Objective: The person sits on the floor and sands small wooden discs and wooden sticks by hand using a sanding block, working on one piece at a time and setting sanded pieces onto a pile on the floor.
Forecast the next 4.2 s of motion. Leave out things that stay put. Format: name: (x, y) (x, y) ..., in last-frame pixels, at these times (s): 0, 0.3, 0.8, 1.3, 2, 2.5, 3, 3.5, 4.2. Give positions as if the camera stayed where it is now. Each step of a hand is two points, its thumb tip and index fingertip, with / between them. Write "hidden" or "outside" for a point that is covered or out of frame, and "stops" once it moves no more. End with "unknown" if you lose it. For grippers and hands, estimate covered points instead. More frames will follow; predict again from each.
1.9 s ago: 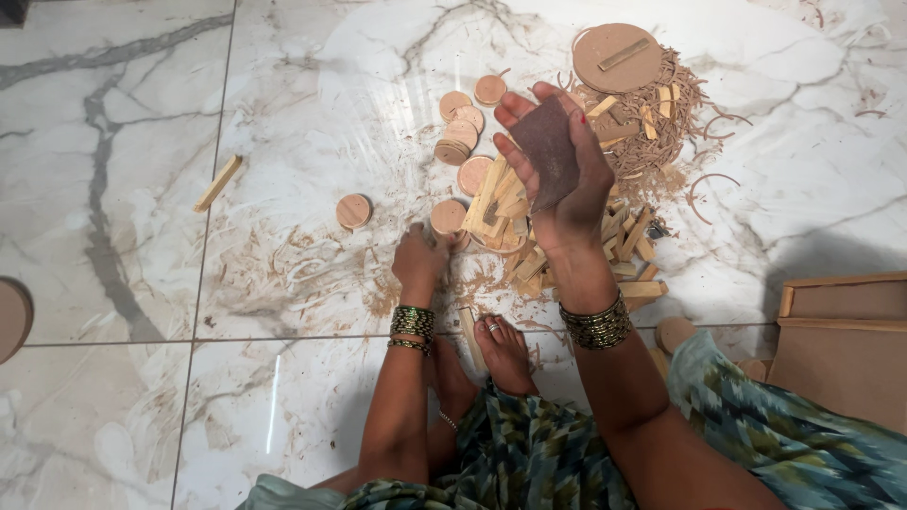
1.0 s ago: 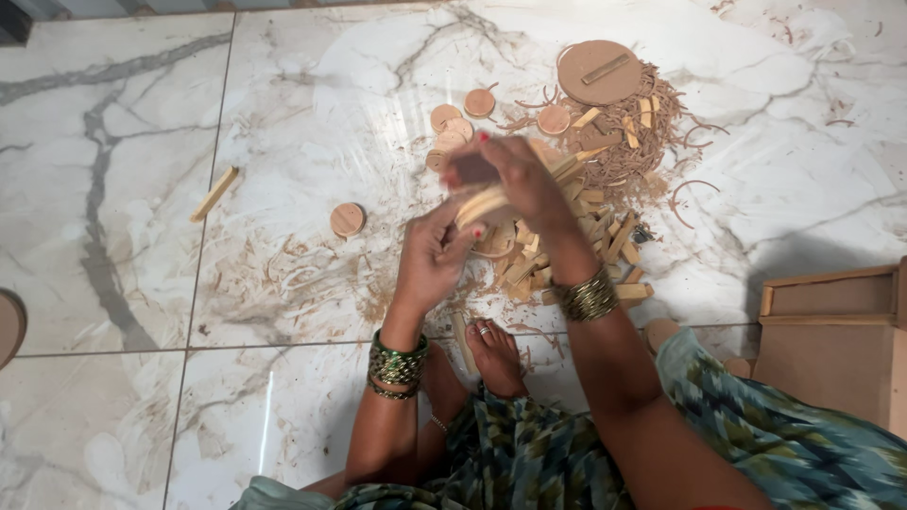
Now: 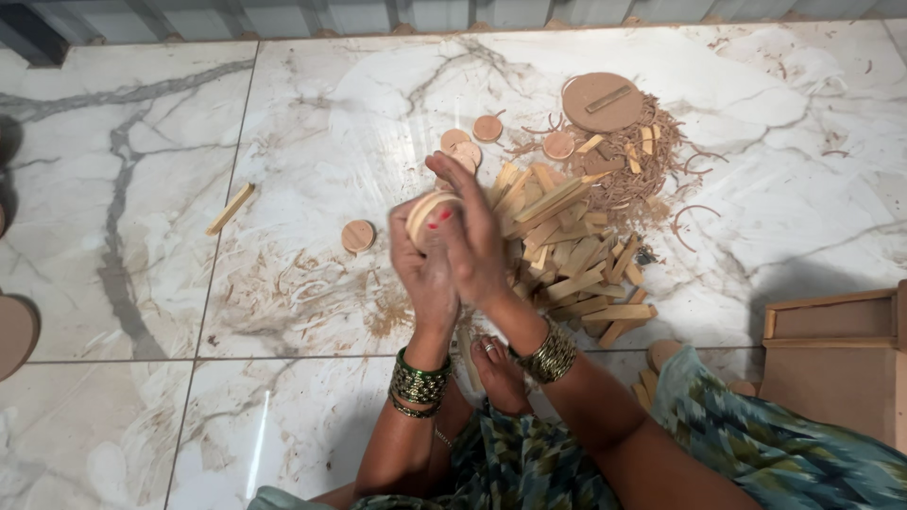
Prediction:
dark brown sandpaper block: (464, 179) (472, 181) (511, 176) (472, 177) (493, 174) (503, 176) (514, 177) (523, 179) (551, 180)
stack of small wooden discs: (432, 218) (454, 225) (484, 221) (464, 219) (517, 265) (420, 235) (434, 223) (421, 225) (449, 247)
left hand: (442, 217)/(439, 208) (431, 223)/(438, 209) (469, 224)/(467, 205) (446, 212)/(447, 176) (545, 275)/(520, 239) (437, 218)/(419, 188) (412, 205)/(426, 215) (393, 206)/(412, 214) (417, 231)/(396, 213)
right hand: (449, 201)/(439, 161) (497, 183)/(459, 155) (540, 153)/(506, 131) (501, 182)/(457, 158) (517, 172)/(470, 156) (439, 219)/(420, 174) (454, 218)/(430, 167) (558, 140)/(500, 140) (596, 138)/(536, 132)

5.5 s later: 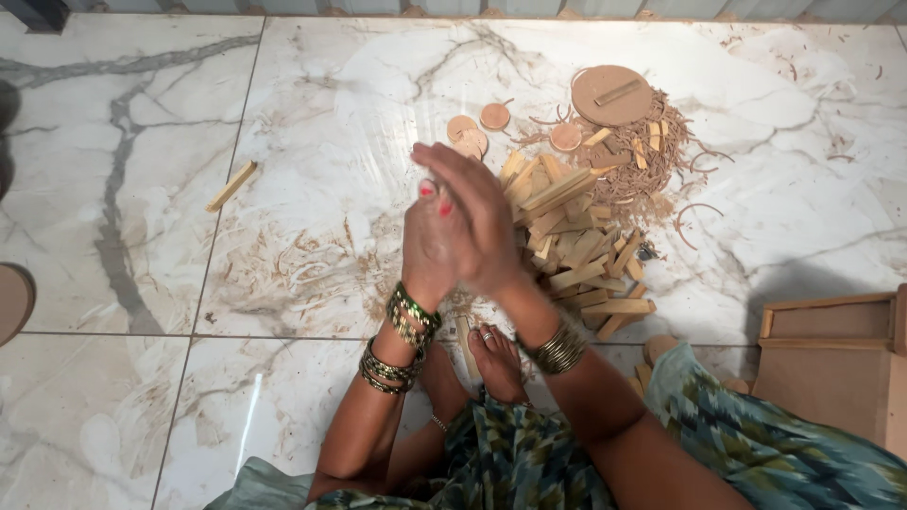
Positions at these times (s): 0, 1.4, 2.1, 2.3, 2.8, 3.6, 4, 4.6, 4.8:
dark brown sandpaper block: hidden (504, 160) (488, 159) (495, 167) (477, 175) (475, 162) (521, 173) (583, 159) (579, 160)
stack of small wooden discs: hidden (470, 186) (471, 198) (492, 203) (490, 223) (441, 188) (428, 175) (452, 231) (450, 233)
left hand: (463, 209)/(467, 222) (481, 197)/(477, 166) (484, 209)/(480, 181) (494, 209)/(489, 178) (505, 233)/(499, 210) (446, 183)/(438, 181) (426, 178)/(429, 170) (446, 233)/(433, 218) (439, 225)/(424, 212)
right hand: (451, 189)/(423, 157) (532, 152)/(479, 134) (519, 154)/(466, 142) (530, 131)/(454, 158) (504, 142)/(441, 170) (512, 167)/(473, 136) (554, 134)/(504, 119) (631, 120)/(583, 91) (628, 123)/(581, 95)

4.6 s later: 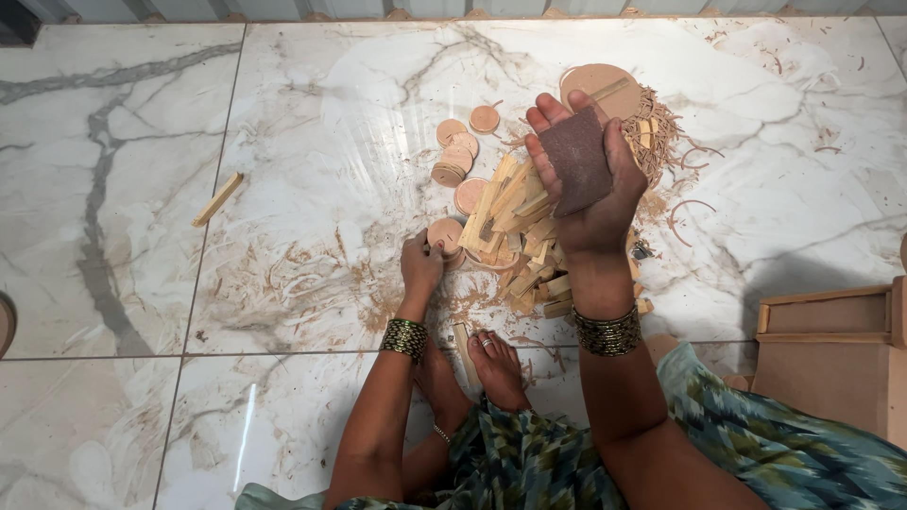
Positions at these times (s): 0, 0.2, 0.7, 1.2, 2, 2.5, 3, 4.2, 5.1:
dark brown sandpaper block: (577, 162) (573, 163) (612, 169) (601, 171) (535, 170) (458, 176) (429, 199) (459, 190) (459, 193)
stack of small wooden discs: (448, 173) (448, 173) (448, 173) (443, 177) (408, 161) (467, 226) (444, 230) (437, 225) (465, 230)
left hand: (440, 238)/(426, 223) (432, 230)/(416, 217) (438, 213)/(436, 189) (442, 217)/(447, 193) (408, 175)/(374, 147) (475, 241)/(468, 209) (459, 238)/(453, 224) (415, 221)/(419, 212) (466, 236)/(464, 217)
right hand: (624, 121)/(574, 93) (622, 125)/(572, 97) (661, 136)/(620, 109) (654, 138)/(610, 112) (567, 137)/(534, 111) (462, 156)/(433, 161) (442, 166)/(407, 193) (493, 160)/(422, 176) (483, 148)/(427, 186)

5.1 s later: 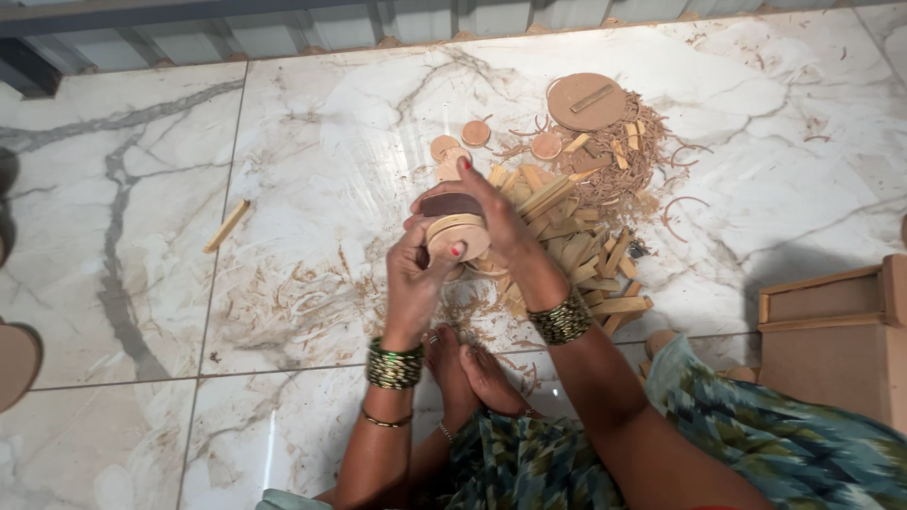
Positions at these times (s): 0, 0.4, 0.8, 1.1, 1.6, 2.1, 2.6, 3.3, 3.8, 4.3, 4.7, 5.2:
dark brown sandpaper block: (452, 204) (435, 203) (445, 201) (451, 199) (454, 193) (456, 183) (442, 188) hidden hidden (395, 205) (378, 226) hidden
stack of small wooden discs: (458, 238) (442, 239) (434, 239) (455, 242) (445, 237) (441, 231) (442, 235) (410, 252) (426, 209) (379, 220) (380, 214) (404, 229)
left hand: (461, 245)/(459, 227) (461, 253)/(460, 228) (456, 237)/(453, 215) (469, 241)/(458, 223) (450, 228)/(440, 211) (431, 233)/(439, 208) (421, 227)/(432, 207) (381, 227)/(413, 203) (399, 191)/(429, 168) (339, 194)/(375, 183) (349, 194)/(362, 166) (384, 202)/(398, 199)
right hand: (471, 160)/(421, 200) (454, 176)/(416, 197) (452, 194)/(419, 190) (477, 153)/(412, 189) (497, 157)/(420, 178) (485, 175)/(429, 167) (463, 186)/(418, 179) (392, 224)/(378, 188) (434, 204)/(433, 165) (399, 252)/(377, 222) (393, 262)/(372, 227) (487, 162)/(465, 148)

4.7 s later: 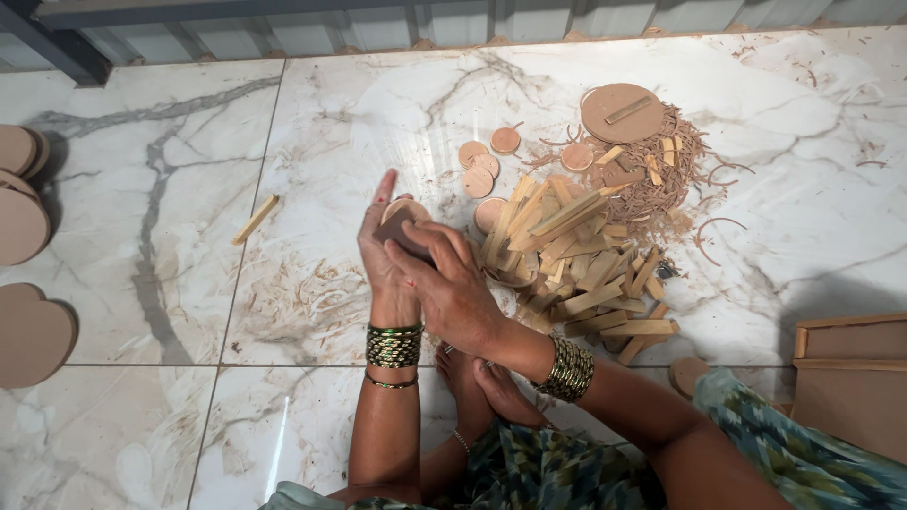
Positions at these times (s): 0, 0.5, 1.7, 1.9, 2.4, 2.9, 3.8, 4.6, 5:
dark brown sandpaper block: (401, 231) hidden (686, 149) (680, 148) (592, 161) hidden hidden hidden hidden
stack of small wooden discs: (404, 218) (427, 234) hidden hidden hidden hidden hidden hidden hidden
small wooden disc: (478, 183) (478, 183) (472, 182) (457, 181) (414, 178) hidden hidden (469, 238) (475, 228)
left hand: (375, 196)/(390, 169) (409, 205)/(423, 203) (468, 208)/(492, 181) (461, 224)/(468, 201) (408, 160)/(413, 175) (482, 190)/(484, 196) (496, 239)/(497, 254) (454, 209)/(478, 233) (469, 215)/(489, 220)
right hand: (413, 268)/(395, 233) (515, 173)/(494, 157) (726, 158)/(716, 129) (723, 159)/(713, 128) (633, 158)/(617, 126) (460, 178)/(441, 142) (477, 207)/(455, 192) (490, 239)/(477, 202) (496, 235)/(473, 189)

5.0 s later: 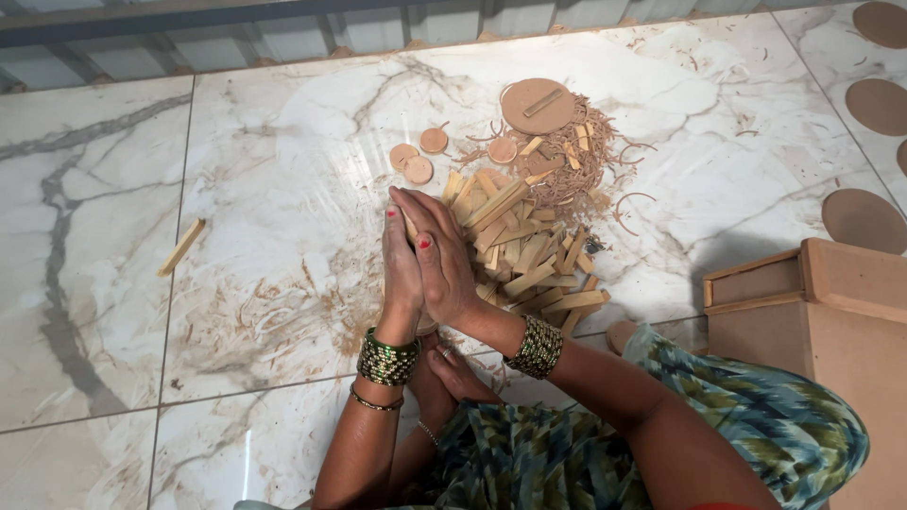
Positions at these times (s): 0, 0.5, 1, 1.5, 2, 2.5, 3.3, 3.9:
small wooden disc: (410, 227) hidden hidden hidden hidden hidden hidden (457, 217)
left hand: (405, 216)/(425, 218) (416, 222)/(437, 253) (434, 228)/(427, 249) (420, 224)/(423, 251) (403, 220)/(422, 247) (424, 224)/(433, 253) (440, 209)/(443, 222) (440, 216)/(454, 215)
right hand: (431, 231)/(404, 189) (445, 200)/(417, 172) (406, 237)/(411, 192) (412, 229)/(405, 192) (409, 217)/(396, 204) (421, 201)/(399, 196) (429, 214)/(417, 182) (456, 164)/(410, 180)

